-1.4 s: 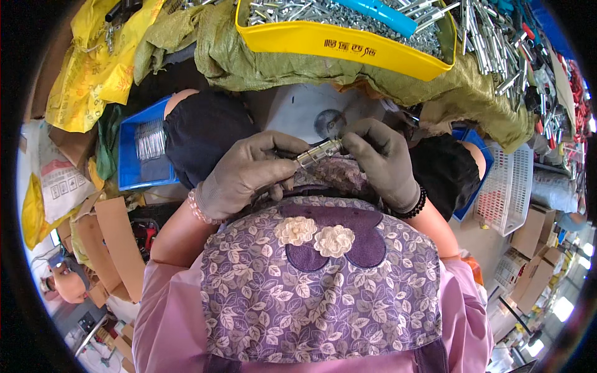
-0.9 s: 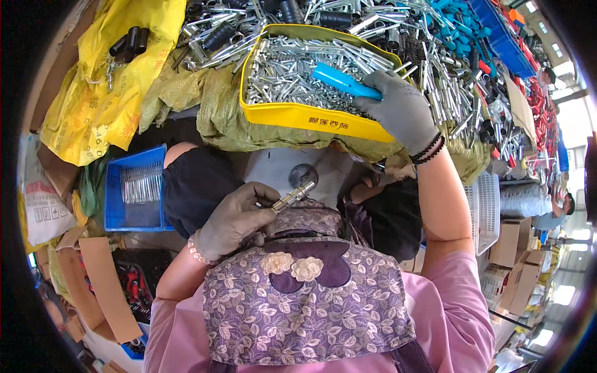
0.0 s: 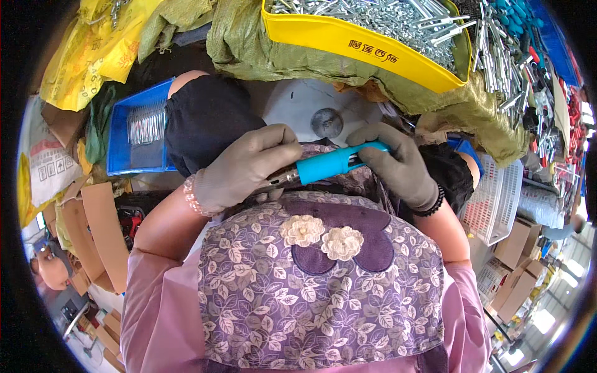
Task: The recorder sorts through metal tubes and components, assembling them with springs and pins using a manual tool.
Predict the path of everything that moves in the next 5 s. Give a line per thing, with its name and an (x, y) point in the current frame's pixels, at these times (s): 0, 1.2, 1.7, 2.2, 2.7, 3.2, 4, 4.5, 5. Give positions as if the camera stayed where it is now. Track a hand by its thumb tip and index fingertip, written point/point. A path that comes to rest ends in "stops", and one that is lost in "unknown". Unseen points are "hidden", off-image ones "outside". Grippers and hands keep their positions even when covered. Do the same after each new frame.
slotted steel tube assembly: (283, 178) (261, 188) (268, 189) (275, 189) (283, 190) (274, 136) (318, 101) (335, 124) (281, 130)
blue slotted plastic sleeve: (338, 161) (309, 140) (311, 143) (308, 143) (315, 146) (321, 44) (369, 19) (392, 38) (323, 46)
small steel pin: hidden (363, 143) (344, 143) hidden hidden hidden hidden hidden hidden
left hand: (299, 156)/(297, 159) (301, 154)/(310, 145) (302, 159)/(311, 145) (305, 165)/(315, 144) (304, 174)/(315, 140) (309, 59)/(322, 49) (353, 22)/(363, 36) (375, 61)/(368, 35) (311, 32)/(327, 62)
right hand: (363, 155)/(353, 145) (369, 142)/(354, 128) (350, 155)/(346, 145) (326, 153)/(327, 148) (322, 160)/(321, 131) (391, 37)/(388, 32) (423, 43)/(413, 32) (387, 70)/(409, 53) (421, 36)/(422, 29)

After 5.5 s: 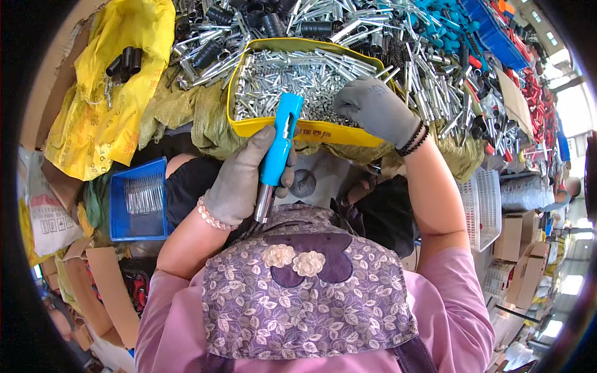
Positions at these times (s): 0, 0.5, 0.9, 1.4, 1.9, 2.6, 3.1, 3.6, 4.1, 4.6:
slotted steel tube assembly: (264, 203) (263, 190) (267, 208) (247, 225) (200, 209) (191, 247) (175, 232) hidden hidden hidden
blue slotted plastic sleeve: (282, 139) (279, 127) (284, 136) (273, 160) (191, 143) (175, 201) (179, 196) (289, 194) (329, 166) (315, 173)
small steel stud: hidden (361, 100) (296, 138) hidden hidden hidden hidden hidden hidden hidden
smooth black sleeve: (135, 61) (135, 61) (135, 61) (135, 61) (135, 61) (132, 53) (181, 162) (308, 164) (332, 164) (320, 171)
dark coil spring: hidden hidden hidden hidden hidden hidden hidden hidden (464, 128) (370, 162)
left hand: (263, 123)/(289, 155) (264, 114)/(294, 122) (260, 125)/(297, 145) (239, 149)/(302, 152) (158, 152)/(215, 134) (158, 206)/(191, 196) (155, 180)/(200, 179) (287, 176)/(309, 186) (340, 177)/(327, 173) (333, 191)/(325, 157)
right hand: (342, 111)/(339, 108) (346, 105)/(341, 100) (303, 147)/(304, 129) (278, 168)/(299, 135) (215, 155)/(216, 163) (127, 46)/(144, 39) (168, 155)/(175, 138) (304, 179)/(310, 146) (461, 128)/(464, 118) (356, 166)/(352, 167)

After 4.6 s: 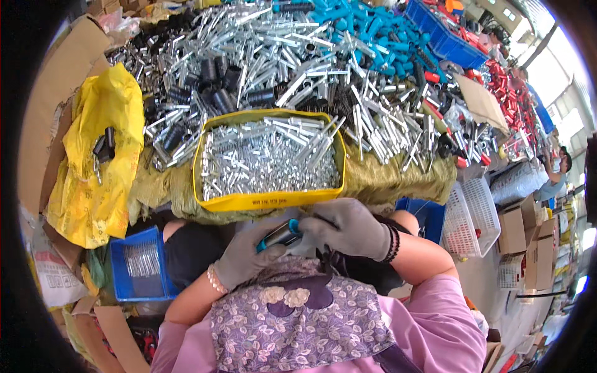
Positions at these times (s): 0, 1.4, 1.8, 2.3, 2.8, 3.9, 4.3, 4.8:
blue slotted plastic sleeve: (276, 238) (249, 241) (268, 229) (250, 294) (228, 268) (236, 305) (232, 280) (227, 273)
smooth black sleeve: (282, 234) (247, 246) (270, 229) (271, 273) (250, 256) (258, 286) (252, 263) (248, 258)
dark coil spring: (322, 220) (253, 217) (282, 207) hidden hidden hidden hidden hidden
blue pistol-grip handle: hidden (417, 68) (353, 133) (325, 262) (297, 215) (282, 292) (311, 247) (322, 246)
left hand: (290, 254)/(286, 220) (247, 255)/(256, 244) (265, 243)/(266, 227) (262, 284)/(276, 267) (253, 275)/(251, 245) (246, 292)/(264, 293) (253, 283)/(247, 254) (246, 278)/(232, 245)
right hand: (308, 227)/(308, 227) (421, 73)/(417, 77) (356, 160)/(345, 130) (319, 257)/(297, 237) (308, 247)/(281, 213) (294, 296)/(269, 285) (304, 256)/(279, 230) (315, 247)/(301, 223)

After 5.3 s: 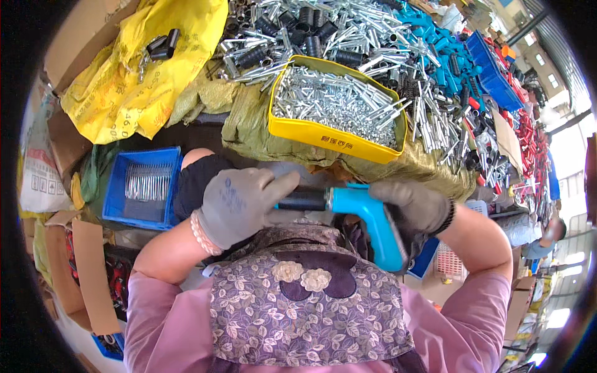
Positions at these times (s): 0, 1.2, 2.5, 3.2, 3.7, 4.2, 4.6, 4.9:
slotted steel tube assembly: hidden (225, 232) (154, 188) (158, 180) (219, 190) (241, 188) (244, 202) (240, 206)
blue slotted plastic sleeve: (276, 204) (263, 227) (137, 205) (139, 199) (183, 205) (209, 200) (210, 211) (207, 213)
smooth black sleeve: (303, 199) (282, 225) (118, 223) (119, 218) (152, 219) (178, 212) (179, 219) (176, 220)
blue pistol-grip handle: (375, 214) (333, 217) (103, 236) (105, 230) (123, 229) (154, 222) stops
short steel nozzle fitting: hidden hidden hidden (181, 144) (246, 177) (277, 177) (271, 196) (276, 197)
ribbed black sleeve: hidden hidden hidden hidden hidden (351, 147) (299, 188) (324, 194)
left hand: (296, 222)/(295, 182) (267, 231)/(291, 202) (125, 202)/(142, 188) (121, 198)/(148, 179) (175, 207)/(199, 181) (199, 192)/(227, 182) (200, 201)/(227, 191) (199, 204)/(225, 196)
right hand: (365, 199)/(350, 188) (330, 209)/(321, 200) (173, 49)/(175, 48) (188, 153)/(183, 133) (250, 185)/(257, 172) (336, 135)/(336, 123) (305, 197)/(301, 165) (318, 187)/(318, 163)

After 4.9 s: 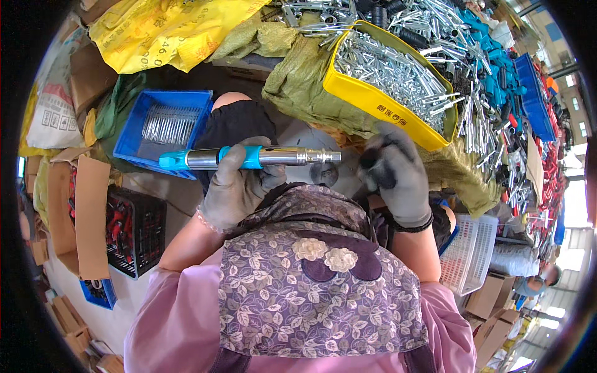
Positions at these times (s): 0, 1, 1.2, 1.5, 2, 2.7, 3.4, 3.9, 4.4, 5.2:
slotted steel tube assembly: (280, 157) (302, 177) (308, 177) (316, 178) (346, 175) hidden hidden hidden hidden hidden
blue slotted plastic sleeve: (241, 157) (273, 170) (280, 173) (287, 174) (319, 164) (353, 191) (358, 171) hidden hidden hidden
smooth black sleeve: (202, 159) (236, 160) (238, 167) (243, 167) (277, 151) (347, 165) (373, 171) hidden hidden hidden
blue pistol-grip handle: (173, 160) (198, 151) (193, 157) (194, 154) (223, 127) (404, 173) (399, 177) hidden hidden hidden
short steel nozzle fitting: (324, 156) (355, 192) (360, 186) (363, 185) (384, 187) hidden hidden hidden hidden hidden
ribbed black sleeve: (376, 164) (331, 185) (338, 182) (341, 183) (364, 181) (337, 180) (343, 171) hidden hidden hidden
left hand: (235, 145)/(264, 143) (279, 162)/(297, 162) (286, 173)/(299, 168) (295, 176)/(307, 167) (335, 173)/(342, 163) (331, 169)/(338, 167) (321, 142)/(314, 130) (366, 186)/(365, 157) (348, 184)/(348, 175) (352, 179)/(350, 173)
right hand: (372, 155)/(376, 130) (360, 173)/(365, 145) (355, 185)/(364, 145) (356, 189)/(364, 152) (372, 186)/(362, 177) (381, 199)/(380, 178) (395, 173)/(395, 171) (367, 195)/(366, 182) (345, 194)/(345, 187) (365, 183)/(363, 179)

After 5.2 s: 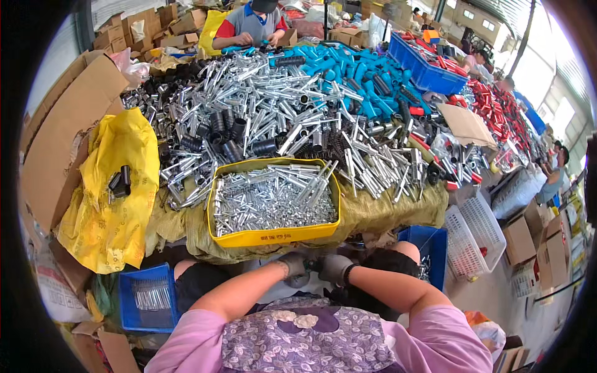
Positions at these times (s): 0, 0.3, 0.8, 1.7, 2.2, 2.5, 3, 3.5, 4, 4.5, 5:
steel piston rod: hidden hidden hidden hidden hidden hidden (277, 95) (332, 196) (277, 276) (255, 290) (254, 294)
hollow steel tube: hidden hidden hidden hidden hidden hidden hidden (174, 143) (249, 286) (234, 298) (237, 303)
left hand: (309, 273)/(307, 268) (309, 273)/(305, 266) (309, 280)/(308, 273) (181, 268)/(156, 249) (196, 298)/(188, 285) (173, 218)/(165, 204) (161, 173)/(162, 166) (172, 152)/(174, 146) (255, 295)/(248, 274) (241, 303)/(232, 295) (245, 307)/(239, 300)
right hand: (319, 272)/(317, 268) (303, 274)/(304, 266) (306, 275)/(305, 270) (295, 86)/(300, 79) (263, 107)/(256, 103) (271, 118)/(267, 118) (286, 103)/(281, 102) (330, 199)/(331, 184) (264, 289)/(263, 275) (265, 297)/(256, 276) (297, 211)/(297, 204)

